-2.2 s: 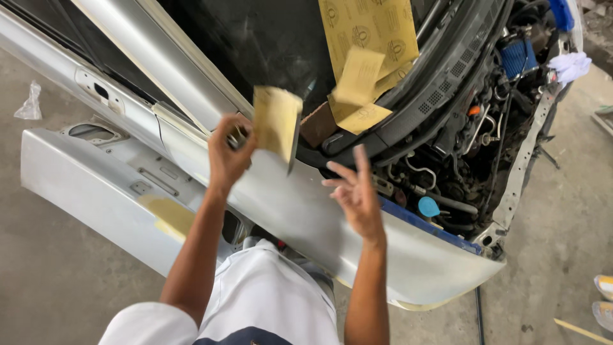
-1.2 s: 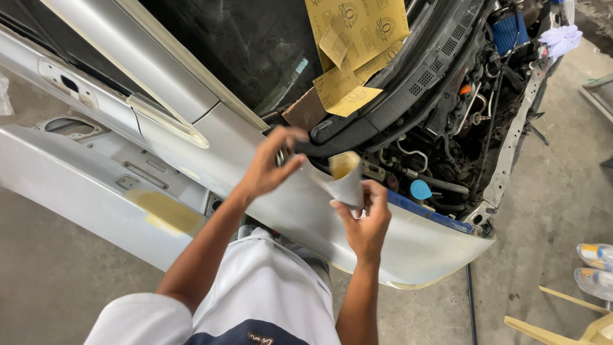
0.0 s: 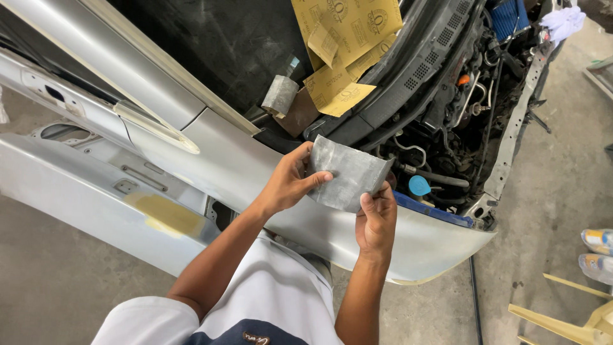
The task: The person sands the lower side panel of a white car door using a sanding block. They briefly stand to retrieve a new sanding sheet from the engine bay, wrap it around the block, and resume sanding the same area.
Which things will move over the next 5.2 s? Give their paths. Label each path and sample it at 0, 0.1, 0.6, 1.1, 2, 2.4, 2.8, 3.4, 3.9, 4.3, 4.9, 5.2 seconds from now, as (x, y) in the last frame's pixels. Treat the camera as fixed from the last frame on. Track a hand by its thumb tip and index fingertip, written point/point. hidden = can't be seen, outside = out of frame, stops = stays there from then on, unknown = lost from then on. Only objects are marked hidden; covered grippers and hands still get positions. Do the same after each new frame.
grey sandpaper sheet with yellow backing: (349, 175) (349, 175) (348, 177) (345, 180) (378, 181) (350, 176) (341, 178) (358, 194) (347, 196) (327, 217) (366, 283) (310, 338)
flat brown sanding block: (299, 112) (299, 112) (299, 112) (299, 112) (306, 109) (293, 128) (336, 180) (353, 190) (343, 185) (322, 219) (330, 287) outside
left hand: (334, 177)/(329, 158) (331, 173)/(316, 161) (326, 172)/(331, 164) (325, 182)/(323, 174) (301, 114)/(297, 90) (286, 121)/(292, 111) (318, 167)/(331, 161) (342, 199)/(354, 181) (328, 202)/(341, 184) (314, 236)/(336, 196) (318, 284)/(339, 261) outside/(323, 318)
right hand: (365, 194)/(368, 181) (361, 191)/(367, 183) (365, 189)/(364, 176) (361, 191)/(360, 192) (392, 206)/(399, 187) (369, 197)/(379, 171) (356, 191)/(368, 171) (348, 209)/(372, 181) (331, 208)/(373, 179) (319, 234)/(351, 189) (356, 316)/(382, 252) outside/(311, 312)

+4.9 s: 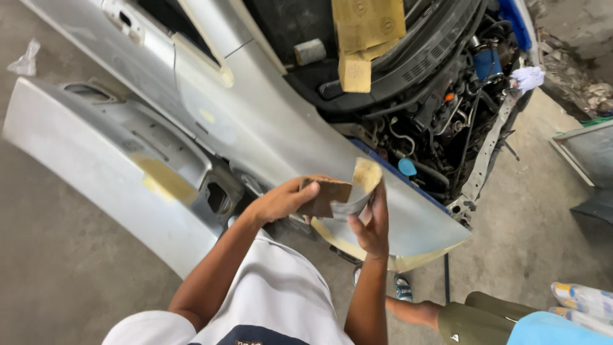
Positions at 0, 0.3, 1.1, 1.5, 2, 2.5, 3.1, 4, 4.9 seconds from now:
grey sandpaper sheet with yellow backing: (358, 190) (300, 243) (292, 289) (149, 330) outside outside outside outside outside
flat brown sanding block: (326, 196) (296, 246) (291, 294) (142, 338) outside outside outside outside outside
left hand: (318, 187)/(334, 185) (291, 254)/(312, 237) (273, 285)/(260, 263) outside/(132, 322) outside outside outside outside outside
right hand: (346, 215)/(374, 167) (290, 267)/(308, 211) (296, 310)/(312, 262) outside/(171, 305) outside outside outside outside outside

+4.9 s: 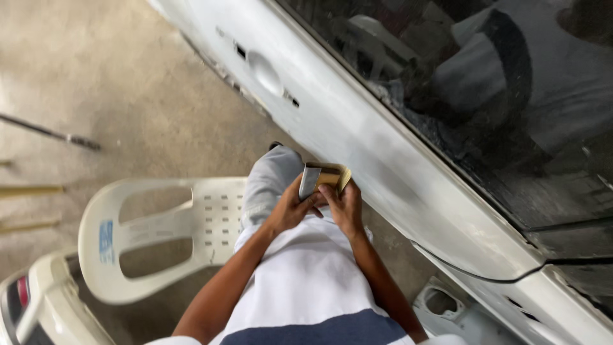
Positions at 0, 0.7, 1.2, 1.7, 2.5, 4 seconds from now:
grey sandpaper sheet with yellow backing: (322, 178) (306, 173) (308, 200) (342, 202) (417, 212) (380, 183)
flat brown sanding block: (327, 177) (312, 172) (313, 198) (345, 204) (417, 215) (383, 185)
left hand: (320, 194)/(321, 176) (285, 182)/(313, 159) (280, 199)/(313, 195) (294, 135)/(305, 123) (302, 83)/(320, 71) (298, 80)/(307, 75)
right hand: (322, 183)/(323, 173) (287, 167)/(322, 176) (290, 206)/(306, 206) (334, 199)/(347, 205) (407, 201)/(418, 212) (368, 174)/(375, 184)

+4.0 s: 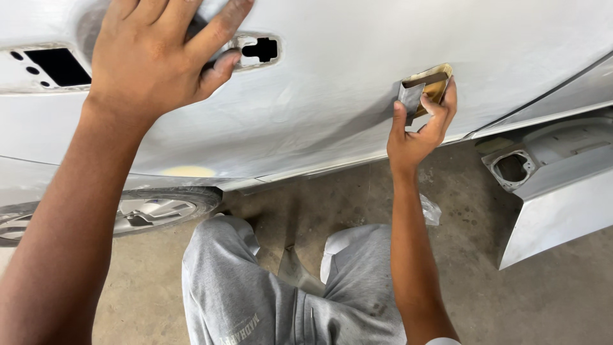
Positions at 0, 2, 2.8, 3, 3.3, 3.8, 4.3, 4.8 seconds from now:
grey sandpaper sheet with yellow backing: (421, 93) (483, 40) (343, 34) (535, 43) (365, 20) (471, 7) outside (586, 9)
flat brown sanding block: (428, 90) (490, 39) (354, 41) (547, 43) (374, 22) (477, 11) outside (596, 11)
right hand: (394, 105)/(417, 102) (450, 57)/(457, 54) (353, 64)/(372, 56) (509, 16)/(528, 8) (380, 55)/(403, 37) (433, 26)/(475, 1) (471, 14)/outside (526, 0)/outside

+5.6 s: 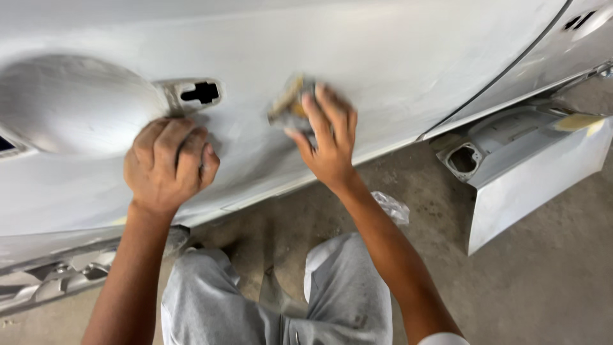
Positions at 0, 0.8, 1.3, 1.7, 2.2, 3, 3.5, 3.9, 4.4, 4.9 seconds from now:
grey sandpaper sheet with yellow backing: (295, 103) (324, 96) (307, 122) (331, 109) (387, 79) (397, 73) (463, 51) (450, 61) (411, 58) (322, 122)
flat brown sanding block: (298, 105) (329, 96) (309, 122) (333, 108) (389, 78) (399, 72) (466, 55) (454, 66) (414, 57) (322, 125)
left hand: (210, 139)/(200, 130) (207, 143)/(195, 135) (311, 248)/(310, 225) (317, 240)/(307, 212) (318, 237)/(312, 211) (299, 240)/(297, 227) (296, 240)/(294, 228) (292, 245)/(288, 233) (288, 245)/(285, 236) (281, 250)/(278, 237)
right hand: (304, 121)/(326, 93) (324, 112)/(359, 99) (321, 114)/(346, 93) (355, 105)/(384, 81) (373, 96)/(403, 65) (391, 78)/(427, 45) (424, 68)/(457, 50) (425, 73)/(453, 62) (389, 81)/(415, 64) (360, 87)/(376, 77)

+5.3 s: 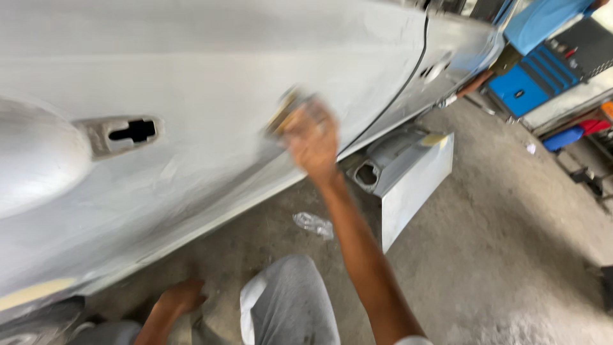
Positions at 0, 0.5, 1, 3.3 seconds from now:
grey sandpaper sheet with yellow backing: (290, 115) (348, 101) (278, 137) (333, 110)
flat brown sanding block: (291, 117) (351, 107) (282, 137) (339, 112)
left hand: (209, 297)/(204, 281) (211, 292)/(209, 282) (208, 298)/(206, 289) (148, 128)/(157, 114)
right hand: (294, 128)/(307, 107) (317, 115)/(338, 103) (290, 135)/(312, 119) (326, 112)/(342, 101)

